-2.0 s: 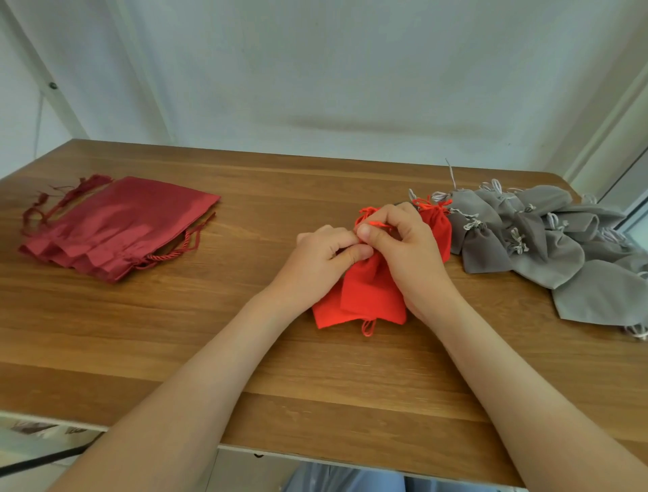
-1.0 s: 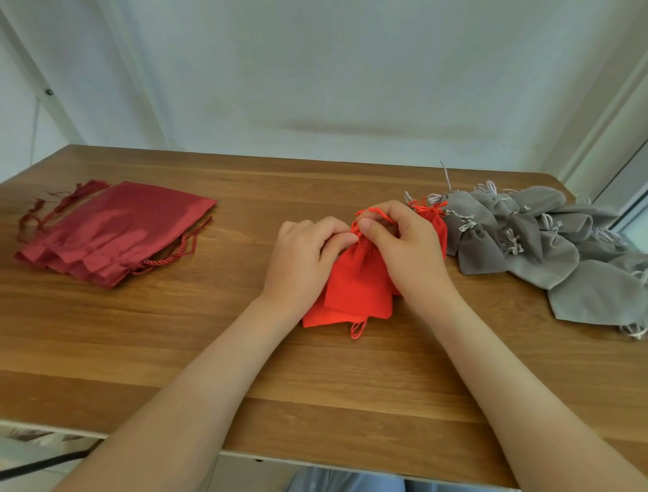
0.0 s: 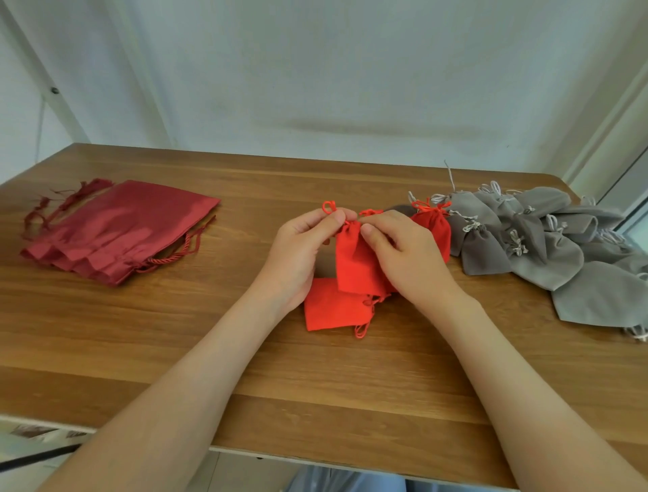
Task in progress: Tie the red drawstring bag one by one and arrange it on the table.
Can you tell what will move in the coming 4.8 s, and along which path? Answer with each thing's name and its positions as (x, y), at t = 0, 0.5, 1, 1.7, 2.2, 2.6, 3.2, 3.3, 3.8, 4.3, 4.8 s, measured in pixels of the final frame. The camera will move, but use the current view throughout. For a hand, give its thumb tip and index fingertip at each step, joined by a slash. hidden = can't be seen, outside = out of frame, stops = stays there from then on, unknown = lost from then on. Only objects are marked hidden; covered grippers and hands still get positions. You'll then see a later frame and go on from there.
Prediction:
small bright red drawstring pouch: (361, 261) (358, 263) (335, 261) (348, 272) (356, 281) (355, 284) (351, 283) (350, 281) (365, 287) (364, 282) (355, 275)
left hand: (346, 215)/(358, 219) (346, 213)/(351, 223) (331, 203)/(341, 203) (340, 220)/(342, 214) (355, 232)/(362, 228) (350, 226)/(358, 221) (345, 224)/(357, 223) (342, 224)/(355, 222) (362, 239)/(373, 238) (357, 240)/(355, 224) (343, 229)/(344, 228)
right hand: (363, 227)/(350, 226) (378, 214)/(375, 231) (373, 223)/(374, 238) (354, 228)/(349, 221) (361, 236)/(366, 217) (349, 237)/(348, 231) (359, 233)/(363, 216) (356, 235)/(364, 213) (370, 235)/(392, 219) (376, 235)/(380, 219) (359, 231)/(347, 214)

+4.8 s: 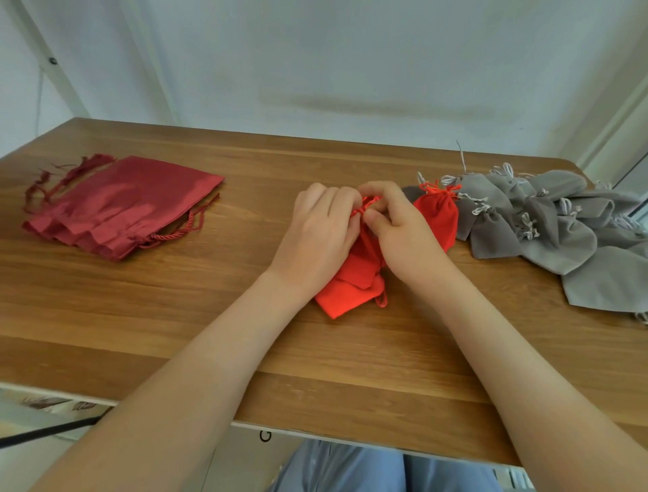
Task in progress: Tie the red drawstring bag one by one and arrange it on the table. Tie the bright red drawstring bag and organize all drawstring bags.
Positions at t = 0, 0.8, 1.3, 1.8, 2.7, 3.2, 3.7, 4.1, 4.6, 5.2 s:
small bright red drawstring pouch: (361, 256) (351, 255) (353, 257) (355, 243) (339, 220) (336, 220) (335, 221) (355, 199) stops
small bright red drawstring pouch: (346, 295) (346, 295) (346, 295) (346, 295) (333, 261) (332, 262) (328, 261) (325, 270) hidden hidden
large dark red satin drawstring bag: (127, 205) (127, 205) (127, 205) (127, 205) (127, 205) (115, 202) (132, 206) (277, 178) (350, 214) (378, 225)
left hand: (351, 208)/(352, 207) (357, 209)/(343, 212) (354, 207)/(343, 217) (330, 204)/(333, 214) (257, 222)/(245, 191) (184, 217)/(184, 206) (201, 170)/(204, 163) (254, 111)/(251, 90) (262, 126)/(327, 65) (344, 79)/(332, 108)
right hand: (367, 211)/(355, 193) (366, 211)/(360, 217) (371, 212)/(366, 216) (385, 201)/(380, 201) (330, 248)/(332, 227) (340, 234)/(340, 207) (336, 237)/(340, 186) (260, 258)/(307, 150) (382, 139)/(363, 143) (493, 113)/(435, 153)

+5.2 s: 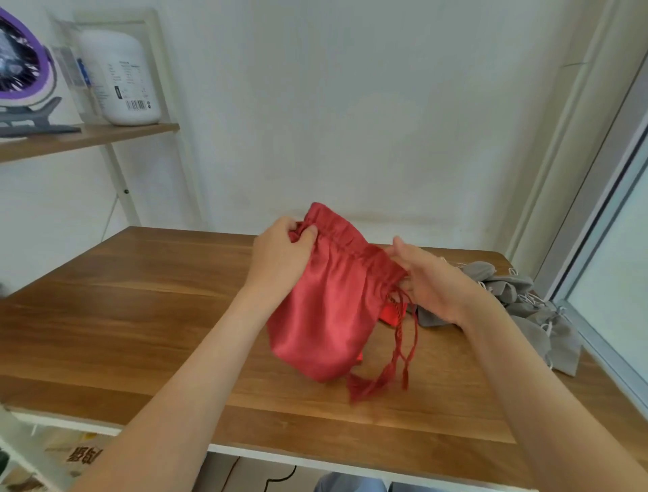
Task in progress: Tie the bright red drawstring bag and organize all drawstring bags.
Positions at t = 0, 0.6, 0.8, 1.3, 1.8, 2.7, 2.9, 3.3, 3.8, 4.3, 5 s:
large dark red satin drawstring bag: (329, 299) (354, 349) (340, 350) (345, 357) (354, 351) (357, 349) (355, 344) (353, 350) (354, 347) (347, 345) (358, 355)
left hand: (313, 221)/(307, 235) (321, 271)/(304, 298) (311, 271)/(295, 296) (297, 295)/(283, 307) (288, 284)/(281, 312) (284, 294)/(286, 291) (273, 285)/(270, 282) (274, 295)/(266, 277) (300, 309)/(303, 309) (276, 292)/(284, 300) (286, 308)/(294, 314)
right hand: (390, 239)/(366, 258) (395, 292)/(402, 278) (396, 320)/(390, 302) (391, 321)/(393, 309) (413, 301)/(417, 318) (439, 282)/(428, 295) (439, 277)/(428, 288) (433, 290)/(439, 278) (401, 312)/(397, 310) (416, 299)/(411, 308) (459, 287)/(455, 291)

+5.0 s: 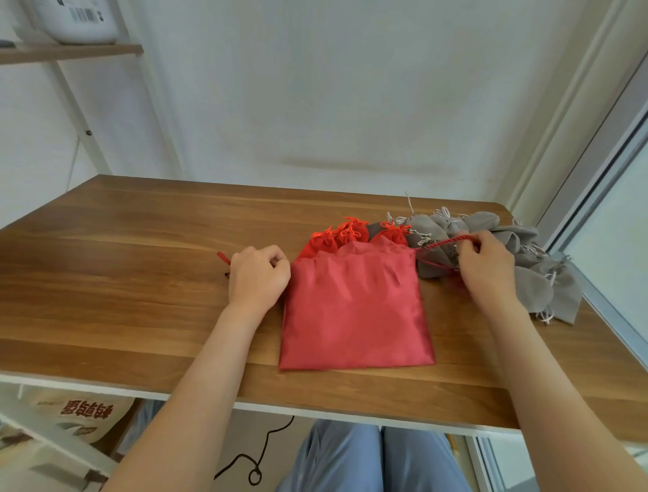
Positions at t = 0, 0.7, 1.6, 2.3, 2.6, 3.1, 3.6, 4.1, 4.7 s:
left hand: (279, 260)/(288, 267) (286, 264)/(296, 246) (285, 229)/(293, 232) (267, 229)/(275, 226) (271, 231)/(275, 227) (251, 247)/(237, 228) (216, 250)/(218, 212) (272, 251)/(264, 237) (309, 269)/(309, 277)
right hand: (466, 237)/(459, 241) (433, 248)/(419, 254) (415, 260)/(413, 257) (408, 259)/(404, 261) (404, 265)/(401, 253) (424, 251)/(412, 256) (470, 253)/(454, 256) (392, 271)/(384, 254) (400, 253)/(408, 267)

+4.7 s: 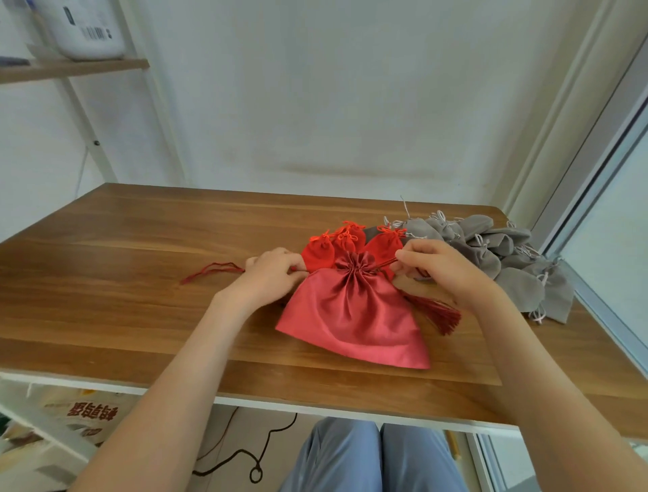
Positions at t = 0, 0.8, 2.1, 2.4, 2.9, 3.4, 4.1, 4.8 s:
large dark red satin drawstring bag: (354, 311) (361, 295) (357, 313) (358, 313) (359, 311) (362, 312) (358, 299) (368, 297)
left hand: (307, 271)/(306, 280) (319, 209)/(333, 197) (341, 236)/(354, 244) (340, 236)/(343, 252) (348, 245)/(354, 245) (333, 250)/(334, 247) (327, 236)/(325, 244) (371, 258)/(360, 210)
right hand: (394, 255)/(402, 268) (388, 220)/(380, 210) (356, 243)/(357, 244) (344, 247)/(354, 234) (352, 246)/(349, 252) (355, 241)/(344, 237) (384, 233)/(385, 244) (384, 231)/(378, 234)

